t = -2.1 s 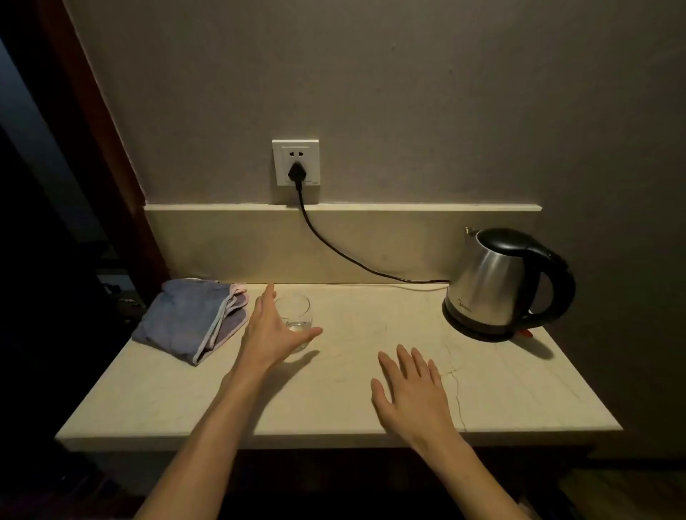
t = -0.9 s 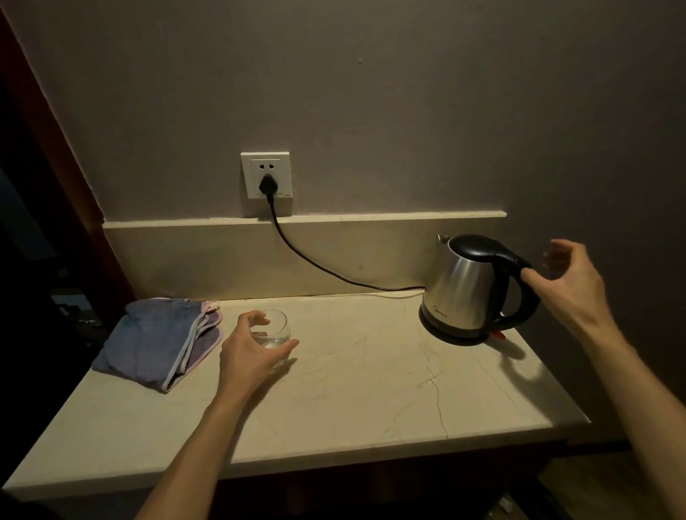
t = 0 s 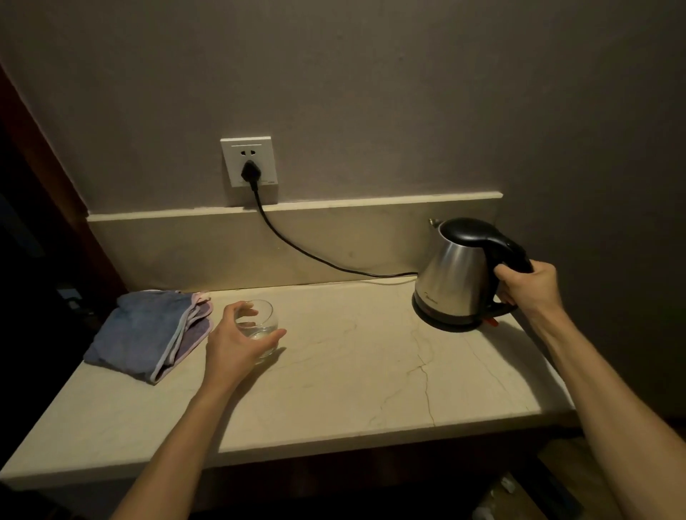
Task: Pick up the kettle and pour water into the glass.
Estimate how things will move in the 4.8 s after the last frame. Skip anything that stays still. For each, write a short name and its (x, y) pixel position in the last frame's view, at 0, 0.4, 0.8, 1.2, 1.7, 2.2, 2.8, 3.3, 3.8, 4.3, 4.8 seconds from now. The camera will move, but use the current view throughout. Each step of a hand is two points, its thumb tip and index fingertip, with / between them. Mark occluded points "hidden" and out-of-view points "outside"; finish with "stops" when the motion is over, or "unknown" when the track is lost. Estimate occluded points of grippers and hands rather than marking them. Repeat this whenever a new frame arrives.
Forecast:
stainless steel electric kettle: (463, 273) (465, 275) (458, 252) (392, 252) (322, 309) (317, 312) (323, 309) (324, 301) (321, 295) (317, 292) (316, 288)
right hand: (497, 274)/(503, 279) (498, 274)/(506, 283) (487, 247)/(496, 262) (431, 240)/(439, 254) (353, 288)/(353, 293) (339, 286)/(336, 286) (330, 279)/(331, 279) (320, 273)/(329, 272) (312, 270)/(323, 268) (303, 266)/(312, 263) (296, 263)/(307, 258)

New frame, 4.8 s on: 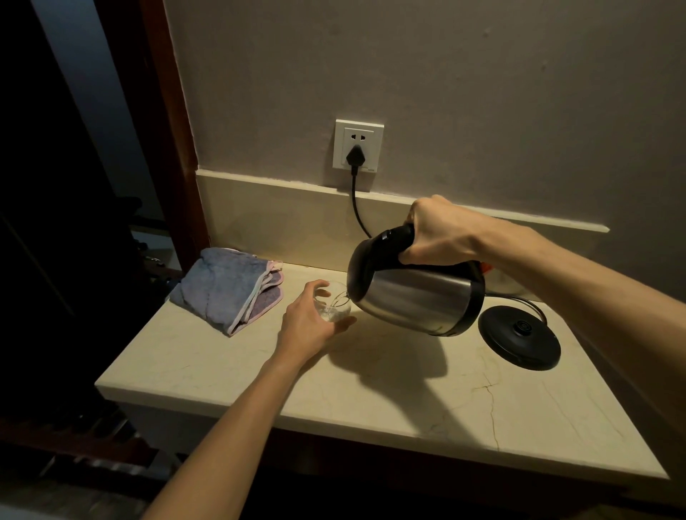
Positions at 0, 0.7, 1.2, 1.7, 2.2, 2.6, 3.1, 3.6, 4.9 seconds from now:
stainless steel electric kettle: (415, 283) (414, 281) (414, 280) (412, 278) (412, 278) (412, 278) (412, 278) (414, 284) (423, 305)
right hand: (397, 254)/(409, 252) (392, 251)/(400, 245) (393, 250)/(401, 245) (389, 249)/(398, 241) (388, 249)/(394, 241) (386, 250)/(393, 239) (387, 250)/(392, 239) (393, 253)/(407, 251) (439, 277)/(441, 277)

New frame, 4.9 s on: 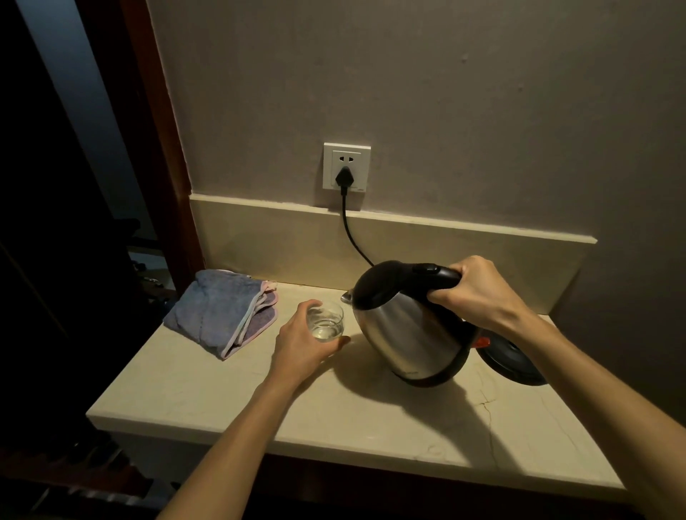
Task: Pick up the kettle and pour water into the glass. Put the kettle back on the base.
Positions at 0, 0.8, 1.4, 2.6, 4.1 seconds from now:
stainless steel electric kettle: (414, 323) (453, 324) (529, 304) (546, 318) (544, 324)
right hand: (429, 294)/(431, 294) (496, 326)/(496, 336) (579, 313)/(585, 330) (595, 325)/(598, 340) (592, 338)/(596, 339)

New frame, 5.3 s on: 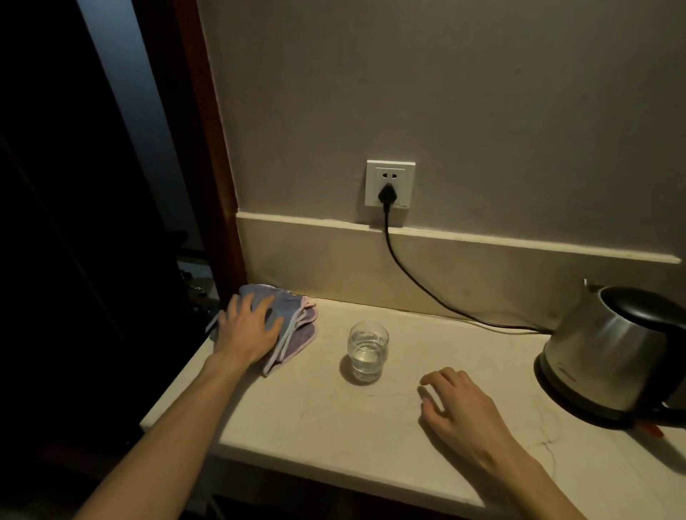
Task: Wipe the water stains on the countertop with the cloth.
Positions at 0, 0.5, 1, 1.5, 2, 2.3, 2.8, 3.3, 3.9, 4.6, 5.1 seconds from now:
small clear drinking glass: (368, 352) (368, 352) (368, 347) (373, 311) (388, 299) (391, 296) (417, 305) (431, 304) (431, 302) (448, 301) (442, 298)
blue cloth with pink trim: (268, 324) (268, 324) (267, 324) (267, 325) (295, 335) (383, 375) (463, 413) (347, 353) (280, 335) (499, 414) (424, 365)
left hand: (276, 318)/(267, 298) (275, 340)/(268, 326) (278, 340)/(268, 321) (280, 333)/(269, 317) (312, 346)/(309, 330) (406, 398)/(408, 379) (479, 434)/(476, 414) (351, 361)/(354, 343) (293, 347)/(295, 331) (519, 446)/(517, 417) (443, 394)/(434, 374)
right hand: (421, 391)/(417, 383) (384, 378)/(400, 333) (353, 373)/(368, 340) (355, 328)/(379, 295) (370, 314)/(394, 283) (371, 314)/(396, 279) (398, 320)/(421, 289) (410, 319)/(437, 290) (411, 316)/(437, 290) (428, 314)/(454, 283) (421, 314)/(447, 282)

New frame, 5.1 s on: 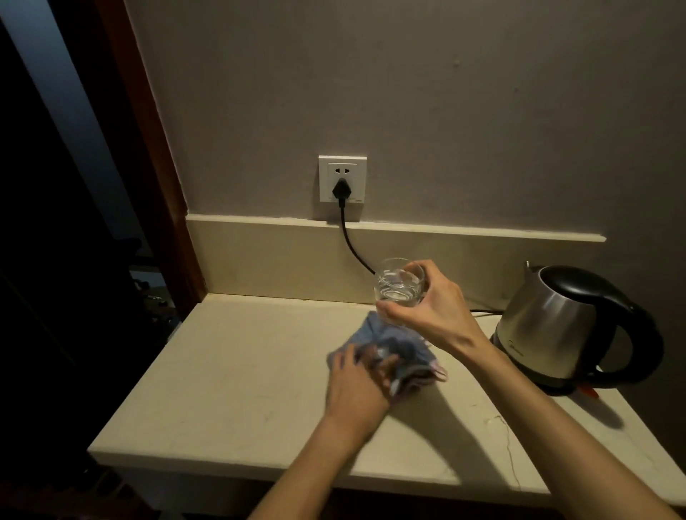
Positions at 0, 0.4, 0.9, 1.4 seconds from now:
small clear drinking glass: (399, 288) (379, 302) (344, 319) (305, 342)
blue cloth with pink trim: (385, 356) (247, 330) (221, 326) (220, 327)
left hand: (406, 382)/(397, 364) (260, 338)/(258, 322) (250, 347)/(241, 321) (240, 360)/(237, 341)
right hand: (379, 306)/(402, 273) (361, 318)/(382, 287) (327, 336)/(345, 304) (285, 362)/(307, 327)

